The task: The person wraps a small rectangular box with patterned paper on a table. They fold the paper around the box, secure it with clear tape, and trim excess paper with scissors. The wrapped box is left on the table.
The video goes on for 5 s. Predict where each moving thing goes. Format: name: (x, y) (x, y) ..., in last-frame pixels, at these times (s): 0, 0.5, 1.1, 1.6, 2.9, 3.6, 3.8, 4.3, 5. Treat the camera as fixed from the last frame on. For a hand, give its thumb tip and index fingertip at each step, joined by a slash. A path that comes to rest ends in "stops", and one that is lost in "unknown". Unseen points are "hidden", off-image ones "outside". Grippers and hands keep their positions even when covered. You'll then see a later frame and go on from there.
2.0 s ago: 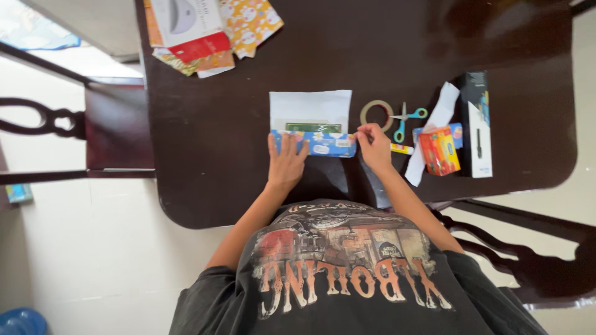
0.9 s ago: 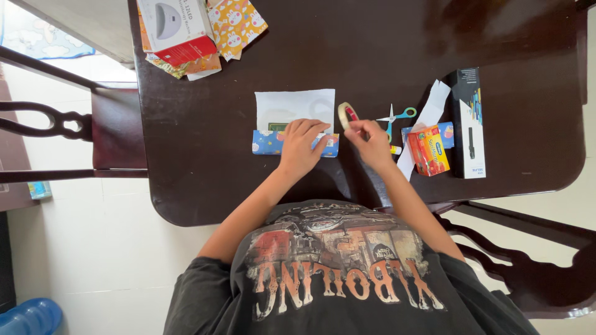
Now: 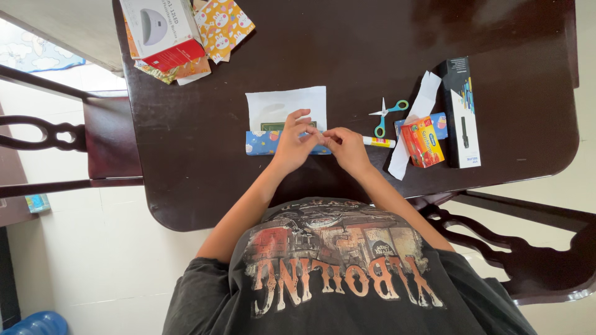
roll of clear tape: (317, 138) (299, 136) (286, 136) (280, 126) (300, 158) (299, 163) (300, 167) (304, 169) (311, 159)
teal-handled scissors: (386, 114) (384, 112) (376, 110) (372, 97) (309, 130) (320, 145) (319, 146) (341, 142) (377, 111)
left hand: (319, 139)/(317, 141) (300, 127)/(300, 131) (294, 120)/(291, 123) (285, 121)/(281, 121) (285, 131)/(283, 134) (298, 142)/(299, 146) (300, 145)/(300, 148) (297, 141)/(298, 143) (306, 137)/(311, 138)
right hand: (319, 140)/(323, 135) (385, 121)/(395, 100) (380, 123)/(384, 104) (372, 108)/(373, 101) (314, 143)/(308, 129) (345, 146)/(325, 138) (344, 144)/(325, 140) (361, 146)/(339, 136) (352, 126)/(354, 112)

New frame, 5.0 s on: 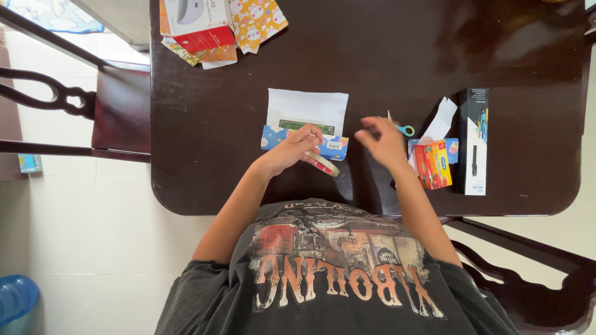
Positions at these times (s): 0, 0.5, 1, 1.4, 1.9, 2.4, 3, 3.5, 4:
roll of clear tape: (321, 163) (388, 122) (404, 127) stops
left hand: (317, 140)/(321, 142) (309, 130)/(322, 115) (319, 141)/(331, 125) (322, 144)/(333, 129) (331, 152)/(338, 134) (328, 161)/(332, 150) (323, 169)/(334, 150) stops
right hand: (361, 137)/(365, 123) (382, 130)/(385, 124) (338, 133)/(337, 124) (339, 128)/(337, 126) (343, 132)/(343, 130) (350, 135)/(349, 133) (343, 138)/(346, 137) (343, 138)/(346, 135) (342, 140)/(348, 128)

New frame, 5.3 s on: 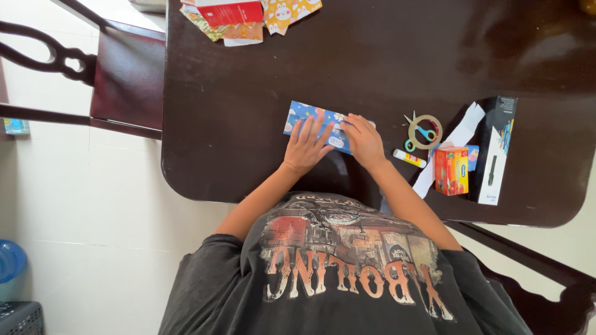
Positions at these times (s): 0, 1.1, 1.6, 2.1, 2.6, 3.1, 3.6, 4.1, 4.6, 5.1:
left hand: (333, 145)/(330, 123) (330, 149)/(330, 125) (330, 149)/(331, 124) (315, 136)/(316, 117) (283, 123)/(294, 131) (303, 130)/(283, 110) (324, 149)/(328, 132) (327, 149)/(330, 133) (324, 149)/(330, 132) (311, 142)/(303, 123)
right hand: (346, 131)/(343, 126) (339, 152)/(348, 132) (357, 146)/(362, 138) (349, 137)/(354, 137) (352, 135)/(358, 138) (352, 136)/(357, 138) (373, 127)/(374, 125) (345, 97)/(342, 95) (344, 133)/(342, 127) (336, 141)/(340, 129)

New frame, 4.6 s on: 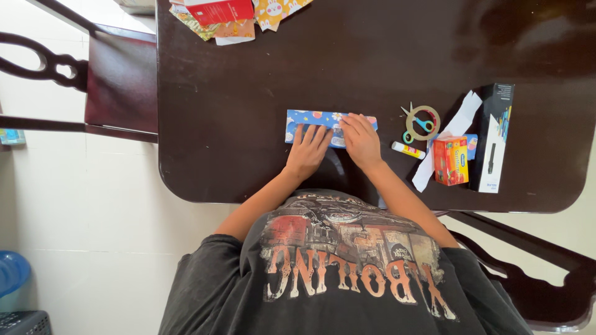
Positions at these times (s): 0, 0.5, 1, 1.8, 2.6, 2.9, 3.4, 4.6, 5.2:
roll of clear tape: (423, 123) (423, 123) (423, 123) (423, 123) (423, 123) (423, 123) (423, 123) (339, 152) (330, 156)
left hand: (325, 145)/(330, 128) (311, 140)/(302, 120) (322, 146)/(324, 124) (320, 146)/(324, 125) (319, 147)/(323, 126) (320, 146)/(324, 125) (321, 145)/(324, 123) (319, 131)/(320, 123) (322, 134)/(321, 133)
right hand: (344, 129)/(341, 122) (336, 138)/(340, 125) (336, 149)/(338, 131) (367, 132)/(374, 123) (366, 119)/(353, 132) (362, 123)/(352, 128) (378, 125)/(371, 122) (344, 138)/(343, 145) (330, 148)/(331, 149)

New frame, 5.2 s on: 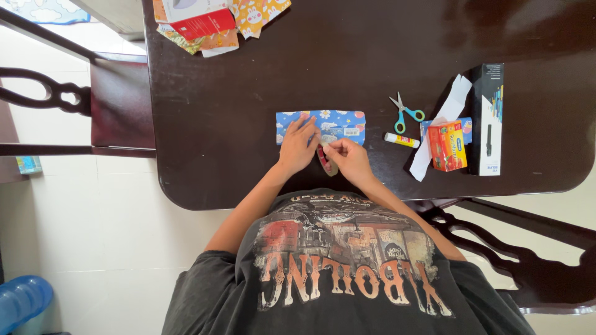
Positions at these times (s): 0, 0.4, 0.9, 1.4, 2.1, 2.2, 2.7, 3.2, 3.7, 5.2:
blue patterned wrapping paper: (320, 128) (320, 129) (319, 128) (322, 128) (323, 114) stops
roll of clear tape: (327, 156) (328, 157) (324, 159) (320, 160) (326, 150) (327, 150) (328, 147) (333, 143) (328, 144) (325, 145)
left hand: (318, 135)/(317, 134) (318, 137)/(317, 135) (319, 137)/(316, 137) (319, 137)/(319, 134) (312, 132)/(323, 119) (314, 132)/(319, 125) (310, 153)/(324, 153) (310, 158)/(327, 155) (313, 160)/(323, 155) (327, 161)/(320, 155)
right hand: (327, 149)/(328, 149) (324, 138)/(324, 131) (325, 139)/(321, 134) (327, 139)/(329, 137) (330, 134)/(332, 133) (330, 129)/(331, 129) (332, 115)/(335, 117) (332, 110)/(335, 108) (331, 111)/(335, 110) (327, 110)/(335, 107)

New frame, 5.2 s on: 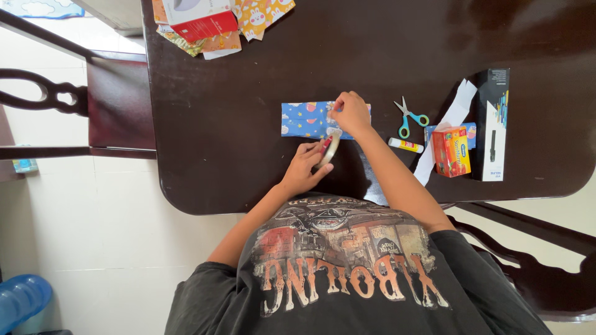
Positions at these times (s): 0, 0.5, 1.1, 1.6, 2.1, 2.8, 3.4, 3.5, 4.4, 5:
roll of clear tape: (329, 151) (327, 153) (327, 153) (324, 153) (316, 139) (313, 131) (281, 110) (279, 115) (305, 132) (323, 129)
teal-handled scissors: (407, 114) (407, 114) (407, 114) (403, 114) (401, 109) (340, 125) (357, 111) (387, 97) (390, 107) (390, 107)
left hand: (331, 167)/(323, 161) (331, 173)/(326, 166) (330, 173)/(326, 167) (330, 174)/(323, 169) (312, 150)/(323, 153) (316, 133)/(318, 146) (279, 115)/(292, 122) (280, 123)/(293, 126) (315, 155)/(313, 146) (307, 121)/(303, 113)
right hand: (330, 115)/(338, 111) (328, 115)/(335, 112) (329, 123)/(335, 113) (405, 133)/(415, 117) (400, 122)/(406, 114) (354, 136)/(342, 119) (365, 126)/(364, 104) (382, 110)/(390, 96) (338, 121)/(329, 111) (324, 150)/(326, 145)

